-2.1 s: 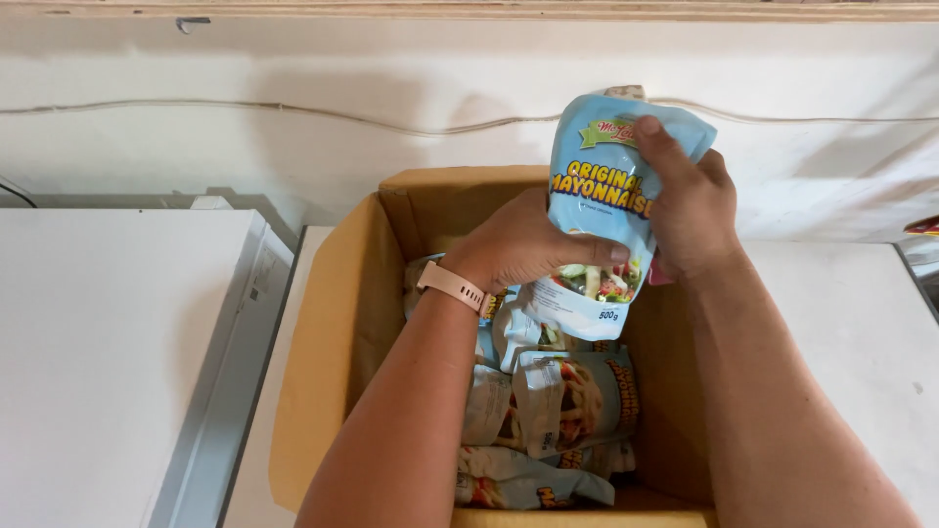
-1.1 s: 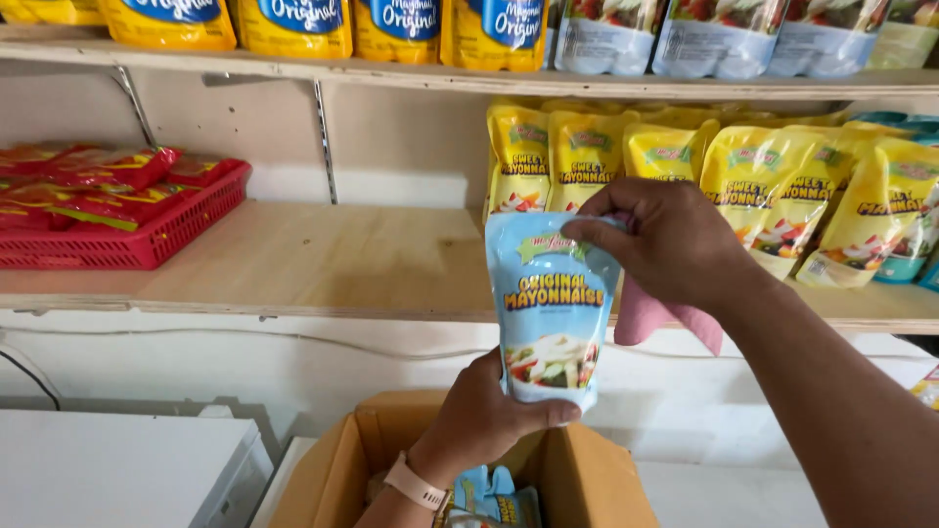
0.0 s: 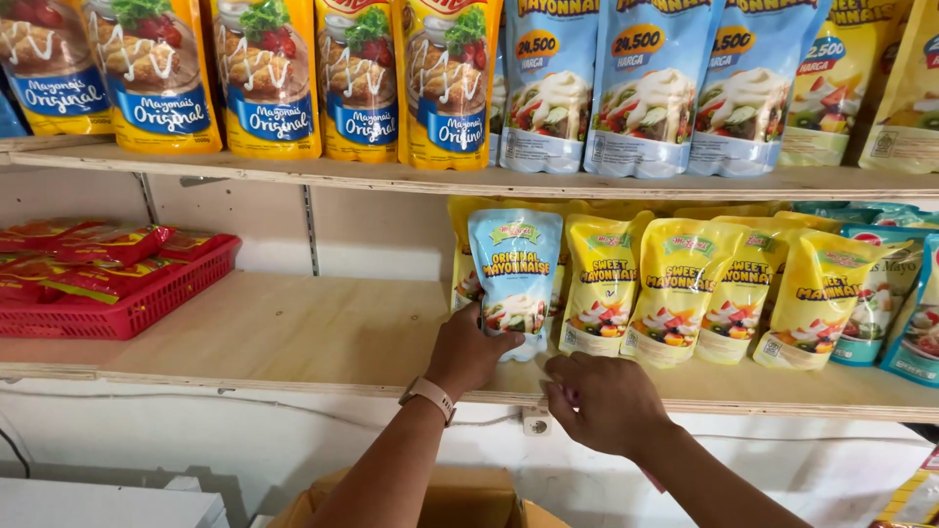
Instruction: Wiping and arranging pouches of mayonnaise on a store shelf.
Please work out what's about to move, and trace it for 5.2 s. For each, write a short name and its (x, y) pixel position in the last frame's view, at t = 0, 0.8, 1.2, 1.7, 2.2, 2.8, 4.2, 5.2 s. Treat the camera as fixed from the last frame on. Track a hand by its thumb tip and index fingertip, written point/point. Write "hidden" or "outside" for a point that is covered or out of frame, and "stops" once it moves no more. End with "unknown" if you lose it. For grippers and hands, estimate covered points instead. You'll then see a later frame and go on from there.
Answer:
light blue mayonnaise pouch: (515, 279) (515, 281) (523, 284) (530, 293) (537, 290) (531, 281) hidden hidden
pink cloth: (572, 397) (566, 387) (564, 376) (562, 388) (566, 386) (562, 378) outside (469, 484)
left hand: (522, 338)/(504, 319) (524, 327)/(505, 314) (511, 266)/(461, 234) (558, 220)/(544, 209) (546, 229)/(513, 188) (534, 324)/(521, 303) outside (445, 479)/(472, 486)
right hand: (549, 392)/(549, 380) (545, 385)/(548, 365) (546, 379)/(543, 317) (548, 383)/(543, 317) (550, 384)/(546, 318) (544, 377)/(557, 340) outside (492, 455)/(496, 463)

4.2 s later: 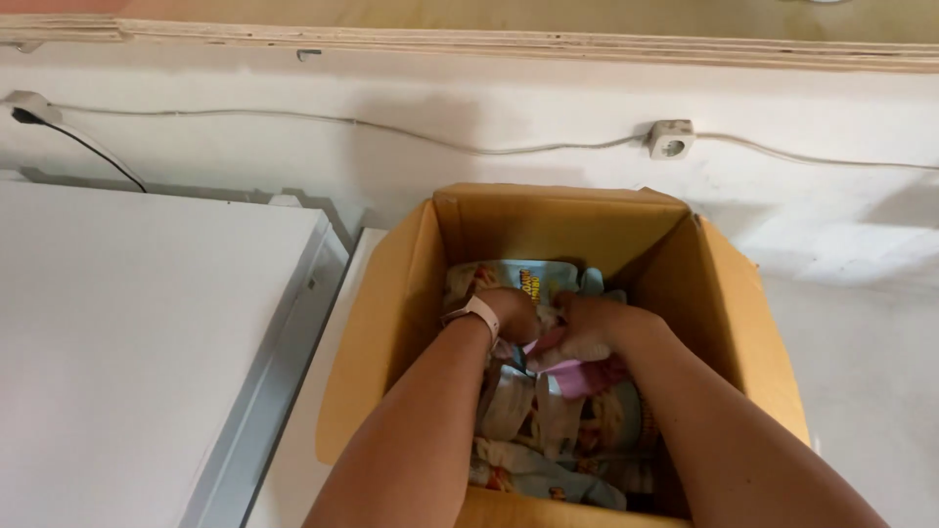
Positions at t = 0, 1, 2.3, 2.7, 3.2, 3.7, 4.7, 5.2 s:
light blue mayonnaise pouch: (540, 340) (588, 267) (574, 276) (581, 219) (603, 196) (599, 206) (571, 155) (576, 173)
pink cloth: (575, 370) (632, 208) (584, 195) (675, 176) (708, 181) (729, 164) (538, 177) (554, 181)
left hand: (531, 329)/(519, 334) (599, 204)/(614, 217) (569, 168)/(604, 163) (513, 147)/(554, 120) (599, 183)/(617, 188) (602, 189)/(631, 186) (509, 145)/(556, 151) (539, 151)/(574, 161)
right hand: (534, 369)/(552, 320) (680, 169)/(673, 183) (573, 177)/(591, 167) (639, 166)/(627, 177) (658, 160)/(648, 184) (717, 155)/(733, 157) (539, 223)/(526, 173) (564, 208)/(561, 159)

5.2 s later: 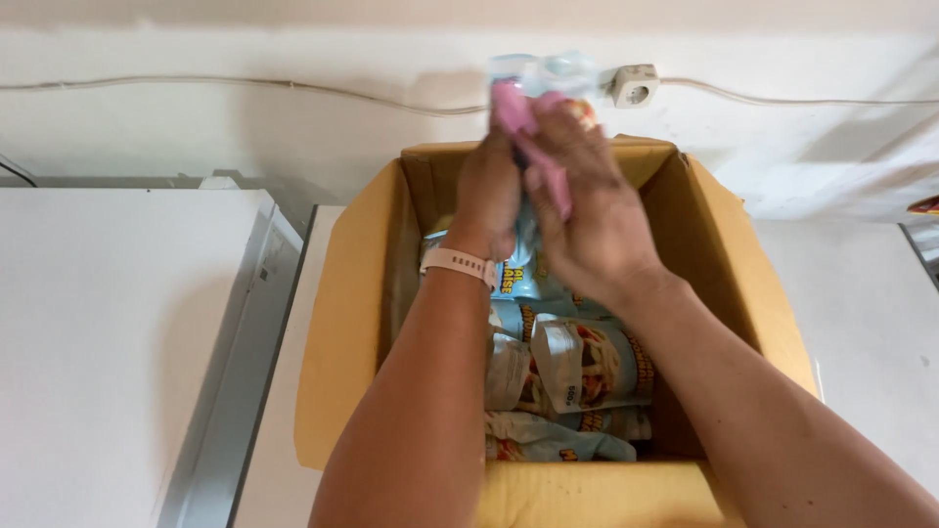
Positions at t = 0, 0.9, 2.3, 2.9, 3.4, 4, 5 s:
light blue mayonnaise pouch: (546, 132) (511, 186) (533, 198) (571, 160) (543, 175) (530, 201) outside
pink cloth: (531, 135) (622, 133) (661, 151) (670, 194) (651, 139) (638, 151) outside
left hand: (507, 107)/(542, 121) (476, 129)/(529, 109) (494, 120)/(561, 107) (498, 78)/(527, 55) (540, 125)/(543, 155) (507, 120)/(514, 111) outside
right hand: (544, 165)/(538, 109) (630, 136)/(649, 70) (672, 134)/(660, 77) (640, 152)/(628, 140) (588, 157)/(637, 97) (622, 137)/(619, 134) outside

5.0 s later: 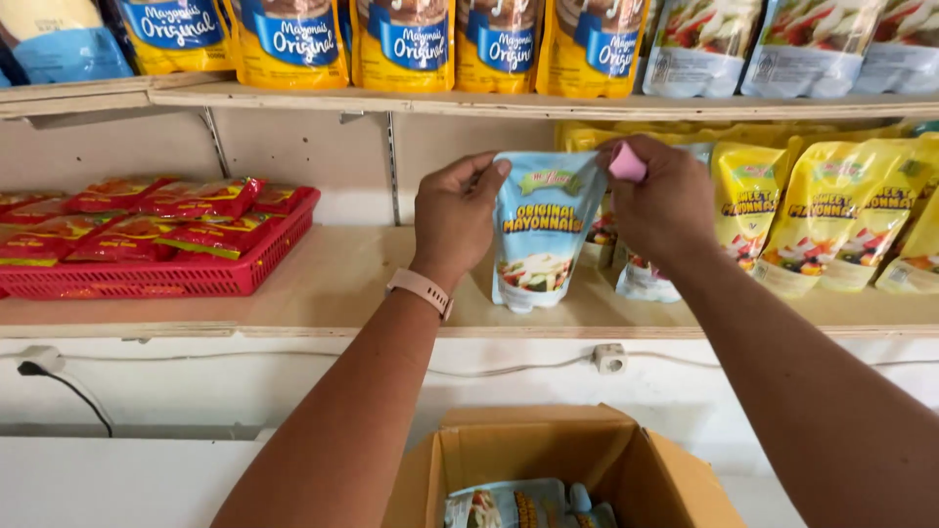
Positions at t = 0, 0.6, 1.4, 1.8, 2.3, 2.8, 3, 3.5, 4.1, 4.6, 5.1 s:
light blue mayonnaise pouch: (540, 229) (539, 224) (512, 178) (522, 175) (524, 176) (527, 172) (525, 179) (525, 179) hidden hidden hidden
light blue mayonnaise pouch: outside outside outside outside outside outside outside outside outside (544, 433) (538, 466)
pink cloth: (627, 163) (584, 240) (533, 266) (532, 263) (534, 263) (535, 259) (538, 256) (549, 357) outside (566, 401) (562, 401)
left hand: (507, 163)/(508, 157) (543, 264)/(539, 233) (517, 192)/(511, 172) (525, 186)/(520, 168) (532, 204)/(508, 188) (539, 209)/(507, 200) (535, 243)/(499, 217) (527, 319)/(521, 320) outside (496, 398)/(493, 420) (534, 425)/(539, 428)
right hand: (611, 156)/(608, 151) (569, 244)/(572, 244) (526, 272)/(526, 256) (523, 270)/(528, 256) (525, 269)/(530, 253) (527, 266)/(536, 255) (525, 262)/(538, 258) (541, 346)/(538, 337) outside (569, 406)/(556, 403) (577, 409)/(577, 379)

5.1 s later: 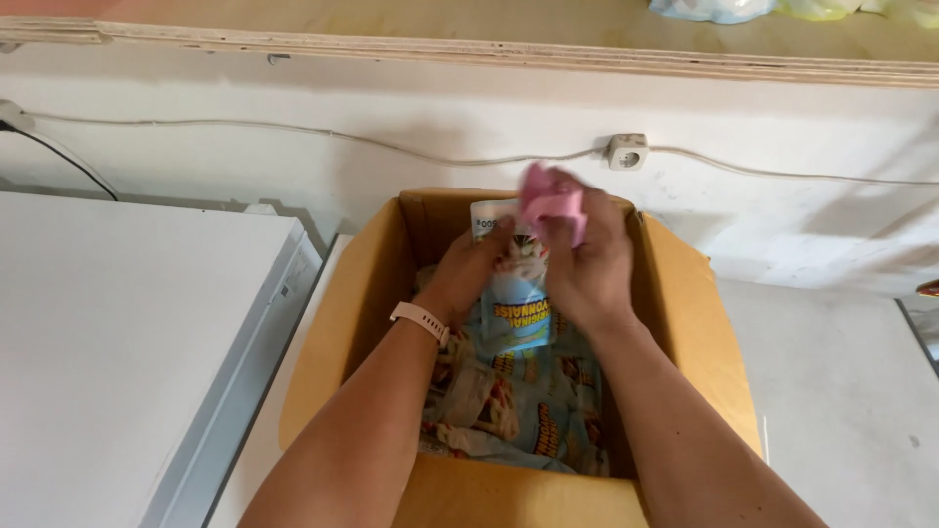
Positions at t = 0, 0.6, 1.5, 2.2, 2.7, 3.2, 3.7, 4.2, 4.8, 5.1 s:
light blue mayonnaise pouch: (514, 279) (474, 208) (451, 209) (504, 256) (460, 244) (471, 251) (461, 250) (432, 215) (511, 234) (489, 245)
pink cloth: (552, 204) (456, 210) (520, 314) (592, 178) (531, 216) (466, 275) (451, 290) (475, 258) (450, 272) (581, 156)
left hand: (517, 234)/(524, 241) (431, 190)/(476, 203) (464, 187)/(485, 180) (503, 216)/(529, 227) (428, 157)/(470, 173) (437, 173)/(501, 203) (413, 178)/(468, 199) (402, 168)/(432, 158) (459, 192)/(507, 212) (468, 227)/(504, 239)
right hand: (569, 213)/(577, 177) (481, 261)/(456, 214) (515, 211)/(516, 212) (592, 166)/(600, 128) (502, 223)/(501, 181) (480, 281)/(465, 278) (478, 279)/(462, 277) (475, 260)/(473, 239) (425, 303)/(429, 250) (582, 162)/(575, 133)

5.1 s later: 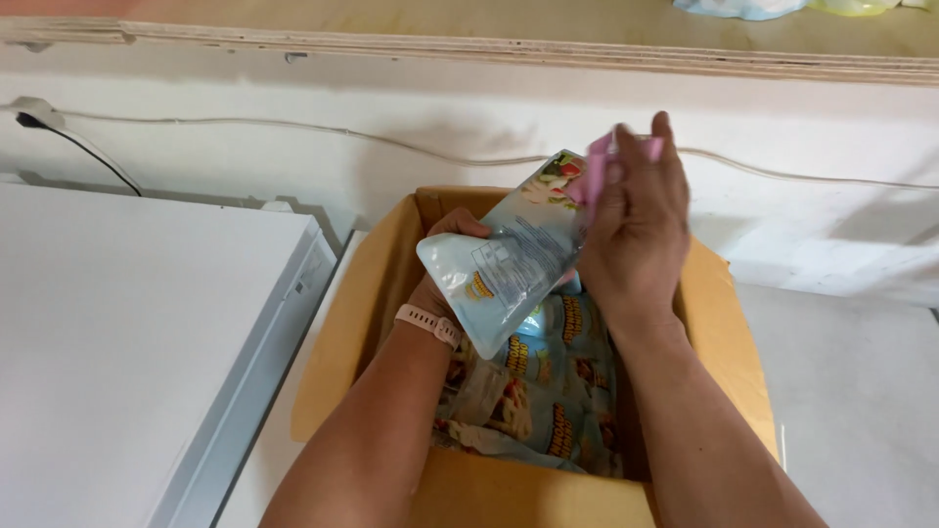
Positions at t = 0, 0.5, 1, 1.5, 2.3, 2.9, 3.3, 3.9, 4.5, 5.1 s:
light blue mayonnaise pouch: (511, 252) (526, 262) (499, 245) (494, 206) (489, 186) (491, 190) outside outside outside outside
pink cloth: (605, 164) (572, 194) (560, 194) (457, 199) (556, 163) (681, 116) hidden hidden hidden hidden
left hand: (490, 235)/(526, 247) (507, 238)/(546, 239) (457, 224)/(501, 207) (445, 236)/(480, 217) (445, 178)/(414, 146) (446, 65)/(459, 89) outside outside outside outside
right hand: (606, 170)/(598, 141) (594, 191)/(580, 166) (576, 191)/(568, 152) (469, 271)/(425, 234) (540, 202)/(533, 175) (517, 69)/(586, 129) outside outside outside outside

